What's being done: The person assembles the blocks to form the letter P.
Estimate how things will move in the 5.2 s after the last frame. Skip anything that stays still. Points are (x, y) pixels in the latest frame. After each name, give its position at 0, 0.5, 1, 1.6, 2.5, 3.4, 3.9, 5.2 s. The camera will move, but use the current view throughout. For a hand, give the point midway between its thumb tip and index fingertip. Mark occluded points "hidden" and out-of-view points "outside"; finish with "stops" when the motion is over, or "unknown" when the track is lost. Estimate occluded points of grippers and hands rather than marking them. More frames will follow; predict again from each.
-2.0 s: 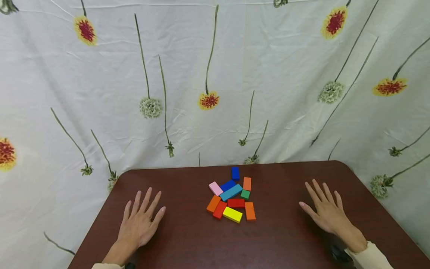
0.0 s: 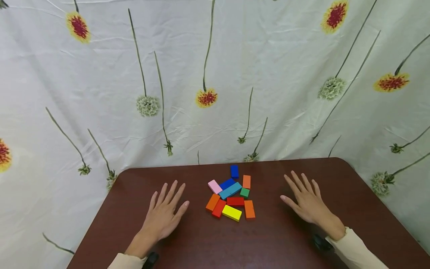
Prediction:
orange block: (249, 209) (249, 209) (249, 209) (249, 209) (250, 211) (252, 214) (235, 226) (205, 268)
left hand: (179, 193) (193, 197) (210, 201) (234, 207) (245, 211) (247, 214) (229, 227) (199, 268)
right hand: (274, 185) (262, 178) (250, 175) (240, 178) (239, 184) stops

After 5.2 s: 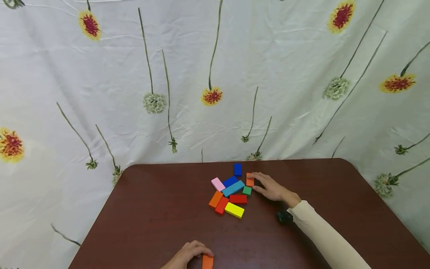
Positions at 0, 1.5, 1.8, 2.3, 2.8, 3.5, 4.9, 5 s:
salmon orange block: (250, 179) (252, 177) (247, 179) (233, 197) (220, 220) (213, 234) (209, 240) (209, 240)
right hand: (242, 181) (244, 179) (240, 182) (226, 198) (213, 222) (207, 236) (201, 239) (201, 240)

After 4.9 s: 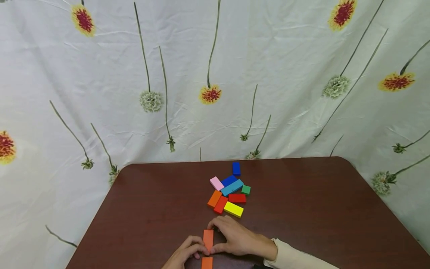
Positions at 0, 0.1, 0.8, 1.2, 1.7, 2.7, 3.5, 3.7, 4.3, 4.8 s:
right hand: (200, 239) (200, 240) (199, 243) (199, 243) (200, 240) (221, 205) (223, 196) (223, 192) (220, 191) (224, 190)

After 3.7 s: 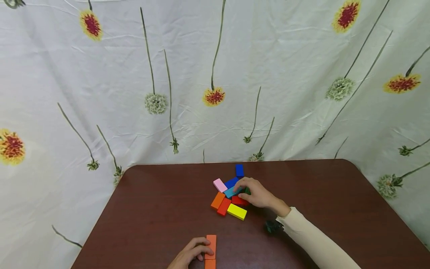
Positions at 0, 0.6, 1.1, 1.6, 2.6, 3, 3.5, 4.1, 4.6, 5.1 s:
long light blue block: (233, 191) (233, 191) (236, 190) (236, 186) (228, 195) (222, 204) (214, 212) (212, 217) stops
red block: (224, 207) (224, 207) (224, 207) (224, 207) (224, 207) (224, 207) (224, 207) hidden hidden (231, 189)
right hand: (227, 194) (223, 193) (227, 191) (223, 186) (214, 190) (210, 194) (204, 202) (203, 209) (206, 206) (208, 205)

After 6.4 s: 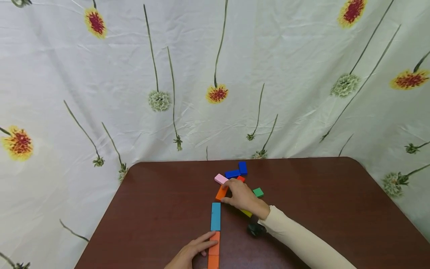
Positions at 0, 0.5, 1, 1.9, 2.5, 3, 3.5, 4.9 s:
right hand: (213, 194) (214, 195) (214, 196) (209, 196) (209, 196) (210, 194) (216, 185) (217, 187)

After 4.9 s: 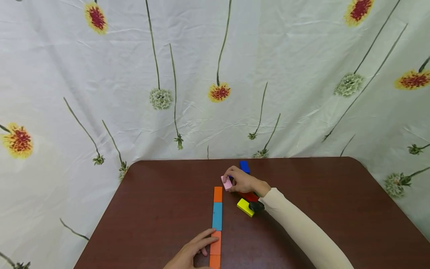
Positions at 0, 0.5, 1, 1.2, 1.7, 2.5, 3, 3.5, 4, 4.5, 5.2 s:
pink block: (226, 182) (225, 182) (224, 178) (221, 176) (217, 179) stops
right hand: (218, 186) (219, 186) (216, 182) (212, 180) (208, 182) (208, 180) (209, 180) (209, 180) (211, 177) (221, 175) (229, 175)

